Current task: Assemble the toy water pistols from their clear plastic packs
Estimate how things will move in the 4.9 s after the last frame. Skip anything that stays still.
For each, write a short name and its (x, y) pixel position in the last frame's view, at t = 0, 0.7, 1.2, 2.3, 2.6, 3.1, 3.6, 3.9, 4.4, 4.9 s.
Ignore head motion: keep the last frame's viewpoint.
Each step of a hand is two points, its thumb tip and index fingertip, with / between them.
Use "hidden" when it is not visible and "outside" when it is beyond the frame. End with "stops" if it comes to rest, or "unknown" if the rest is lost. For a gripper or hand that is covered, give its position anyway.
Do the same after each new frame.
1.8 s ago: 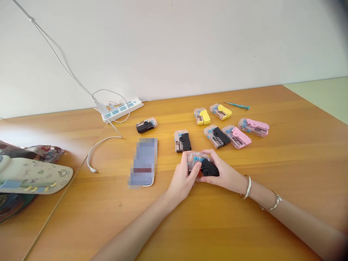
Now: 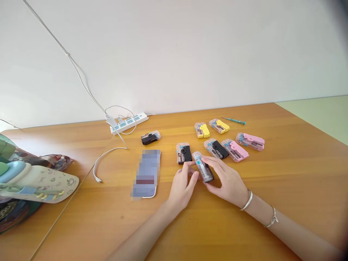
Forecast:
black and clear folding water pistol: (203, 167) (207, 166) (203, 161) (203, 156) stops
clear water pistol body: (181, 152) (181, 156) (186, 167) (196, 172) (194, 181) (199, 190) (197, 192) (196, 195) (200, 194) (194, 198)
black water pistol grip: (187, 154) (188, 159) (191, 166) (215, 168) (209, 170) (212, 176) (208, 187) (207, 188) (211, 178) (217, 168)
left hand: (197, 172)/(198, 167) (189, 170)/(195, 163) (192, 174)/(189, 155) (202, 182)/(201, 165) (199, 189)/(200, 175) (202, 204)/(205, 181) (198, 177)/(201, 172) (198, 177)/(201, 176) (193, 172)/(196, 169) (193, 174)/(200, 177)
right hand: (208, 178)/(201, 160) (212, 170)/(201, 161) (209, 170)/(202, 163) (219, 172)/(212, 162) (215, 174)/(207, 164) (217, 177)/(205, 173) (207, 183)/(201, 181) (208, 183)/(201, 181) (212, 177)/(204, 171) (219, 169)/(209, 162)

